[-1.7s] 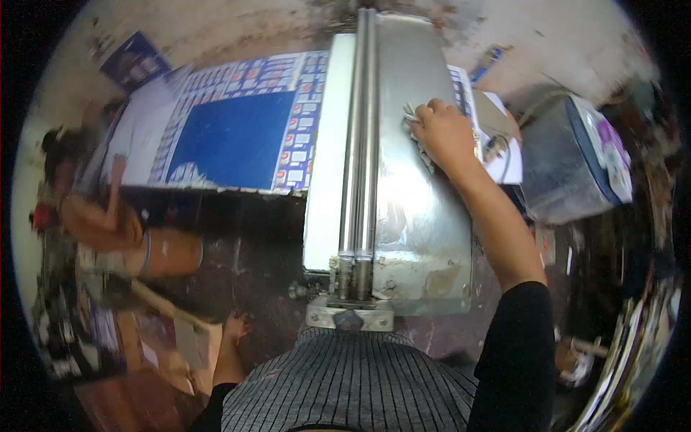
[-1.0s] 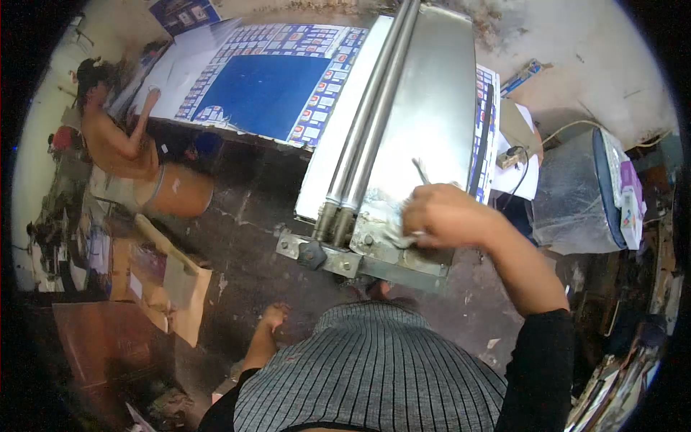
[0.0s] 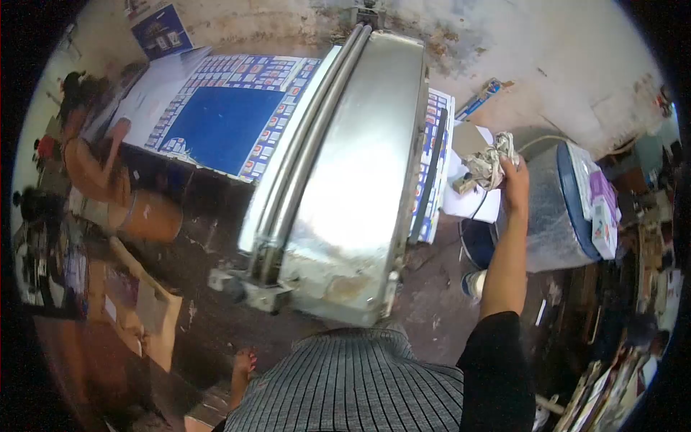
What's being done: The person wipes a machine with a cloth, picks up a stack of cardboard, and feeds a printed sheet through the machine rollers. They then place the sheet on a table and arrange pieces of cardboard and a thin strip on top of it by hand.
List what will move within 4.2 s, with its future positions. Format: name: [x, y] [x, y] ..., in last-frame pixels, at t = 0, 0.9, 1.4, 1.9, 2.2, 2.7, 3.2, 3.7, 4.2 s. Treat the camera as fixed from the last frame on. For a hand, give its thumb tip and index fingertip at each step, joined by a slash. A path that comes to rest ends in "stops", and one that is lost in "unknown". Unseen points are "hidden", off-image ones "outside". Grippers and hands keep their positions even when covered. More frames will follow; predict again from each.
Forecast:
crumpled off-white cloth: [491, 162] [490, 137] [529, 200] [519, 160] [555, 153] [527, 137] [432, 133] stops
left hand: [248, 346]/[255, 348] [333, 390]/[343, 385] [408, 326]/[387, 333] [482, 200]/[464, 200] [475, 157]/[465, 157] [487, 175]/[474, 170] [455, 141]/[435, 133] [460, 141]/[440, 121] [484, 208]/[470, 197]
right hand: [503, 154]/[503, 147] [495, 129]/[501, 137] [538, 188]/[535, 191] [526, 152]/[528, 151] [555, 154]/[571, 144] [533, 142]/[543, 121] [443, 146]/[440, 112] [502, 96]/[481, 94] [509, 248]/[504, 251]

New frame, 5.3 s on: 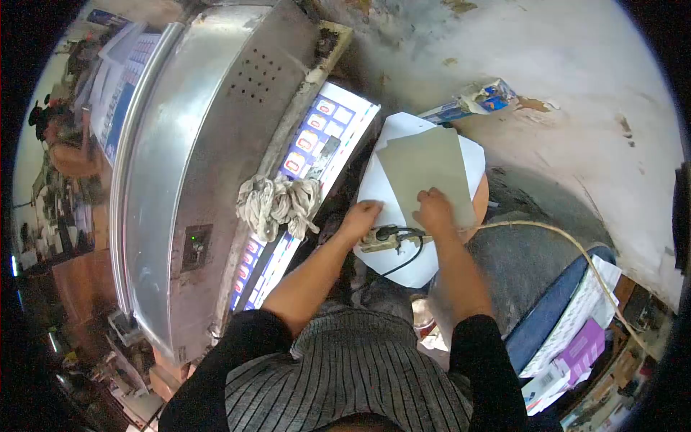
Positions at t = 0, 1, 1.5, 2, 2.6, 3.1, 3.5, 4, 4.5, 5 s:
stack of grey cardboard pieces: [425, 175] [428, 179] [422, 163] [252, 258] [191, 306] [197, 337] [208, 417] [148, 357] [123, 321] [111, 300]
navy printed sheet with white back: [406, 216] [406, 216] [406, 216] [406, 216] [418, 191] [455, 181] outside [38, 270] hidden hidden
thin cardboard strip: hidden hidden [501, 183] [493, 197] [491, 158] [586, 202] hidden hidden hidden hidden
left hand: [380, 204]/[377, 205] [409, 172]/[399, 172] [390, 185]/[386, 178] [186, 295]/[190, 277] [169, 352]/[160, 334] [167, 378]/[159, 366] outside/[180, 425] unknown
right hand: [419, 209]/[424, 198] [443, 178]/[467, 155] [501, 169]/[500, 169] [462, 157]/[483, 150] [477, 153]/[487, 153] [555, 167]/[560, 163] unknown

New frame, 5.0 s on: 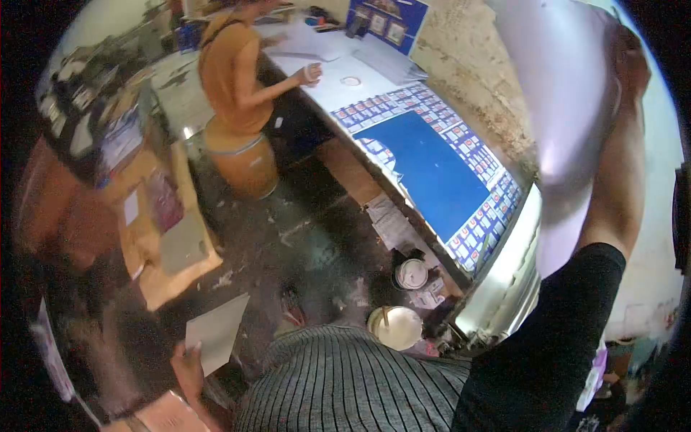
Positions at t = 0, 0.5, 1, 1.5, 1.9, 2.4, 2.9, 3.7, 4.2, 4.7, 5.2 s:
stack of grey cardboard pieces: [216, 333] [222, 209] [259, 198] [267, 176] [269, 175] [267, 171] [276, 173] [290, 174] [283, 129] [346, 87] [397, 92]
navy printed sheet with white back: [564, 119] [498, 106] [466, 143] [459, 156] [459, 151] [459, 151] [459, 151] [459, 151] [460, 149] [462, 118] [532, 99]
thin cardboard strip: hidden [544, 63] [534, 170] [490, 208] stops
left hand: [197, 344]/[193, 338] [223, 190]/[220, 185] [257, 173]/[256, 174] [262, 147]/[269, 150] [268, 150]/[274, 153] [269, 148]/[270, 152] [275, 152]/[275, 157] [300, 159]/[296, 164] [298, 99]/[289, 98] [348, 62]/[346, 62] [397, 69]/[399, 67]

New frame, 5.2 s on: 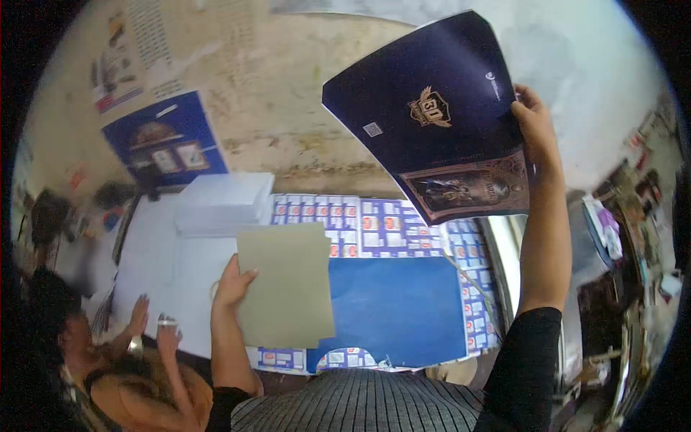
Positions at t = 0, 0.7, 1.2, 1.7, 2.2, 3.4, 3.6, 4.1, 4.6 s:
stack of grey cardboard pieces: [285, 285] [321, 263] stops
navy printed sheet with white back: [443, 124] [622, 279] [582, 280] [549, 261] [549, 269] [494, 257] [534, 272] [415, 324] [402, 337]
left hand: [257, 267]/[252, 249] [302, 241]/[289, 229] [444, 258]/[436, 248] [429, 273]/[420, 266] [528, 275]/[524, 268] [511, 308]/[475, 255] [423, 312]/[388, 284] [353, 342]/[349, 326] [351, 350]/[333, 341]
right hand: [512, 102]/[504, 85] [663, 242]/[668, 228] [599, 245]/[601, 230] [554, 256]/[561, 241] [553, 265]/[556, 249] [509, 255]/[518, 230] [582, 247]/[579, 198] [498, 313]/[502, 295] [472, 328]/[478, 315]

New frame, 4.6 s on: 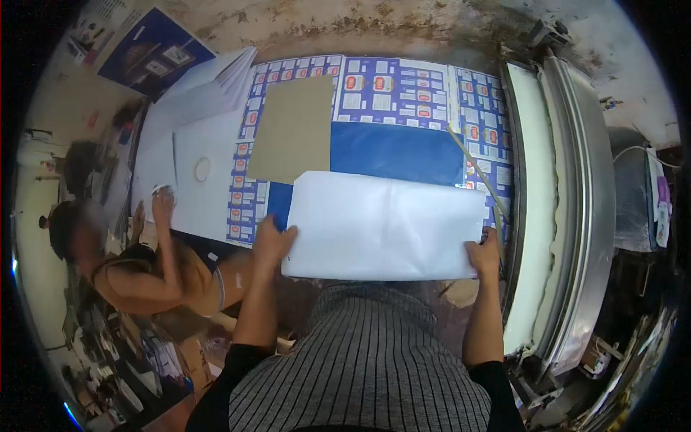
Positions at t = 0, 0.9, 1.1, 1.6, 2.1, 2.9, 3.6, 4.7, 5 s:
navy printed sheet with white back: [383, 227] [384, 211] [374, 204] [369, 209] [360, 242] [343, 265] [369, 202] [354, 189] [355, 190]
left hand: [301, 229]/[287, 217] [370, 165]/[377, 151] [366, 161]/[373, 148] [359, 182]/[363, 167] [298, 238]/[303, 224] [290, 243]/[292, 231] [306, 160]/[303, 148] [288, 211]/[278, 208] [286, 209]/[286, 205]
right hand: [469, 240]/[483, 226] [465, 218]/[483, 195] [434, 172]/[447, 139] [404, 174]/[398, 152] [429, 240]/[432, 228] [414, 262]/[417, 251] [428, 172]/[426, 164] [355, 183]/[349, 159] [355, 184]/[349, 157]

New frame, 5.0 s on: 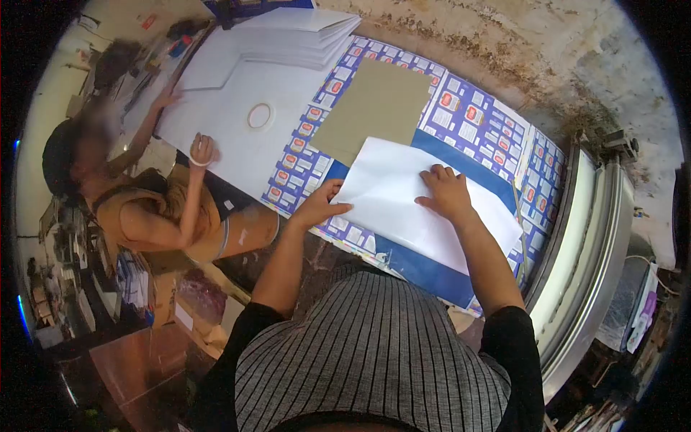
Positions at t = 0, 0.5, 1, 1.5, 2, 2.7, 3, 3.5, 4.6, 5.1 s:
navy printed sheet with white back: [421, 205] [420, 201] [419, 197] [426, 196] [421, 212] [411, 216] [406, 217] [405, 216] [434, 223] [432, 228]
left hand: [347, 196]/[346, 191] [327, 212]/[341, 210] [395, 219]/[395, 221] [426, 206]/[422, 200] [407, 235]/[413, 220] [390, 258]/[389, 255] [352, 232]/[354, 228] [344, 227]/[342, 226] [428, 243]/[443, 228] [440, 224]/[465, 205]
right hand: [422, 199]/[425, 171] [421, 200]/[425, 170] [421, 199]/[425, 169] [422, 197]/[424, 170] [421, 199]/[425, 169] [420, 201]/[424, 174] [419, 202]/[424, 174] [420, 203]/[424, 174] [481, 214]/[499, 201] [507, 256]/[516, 249]

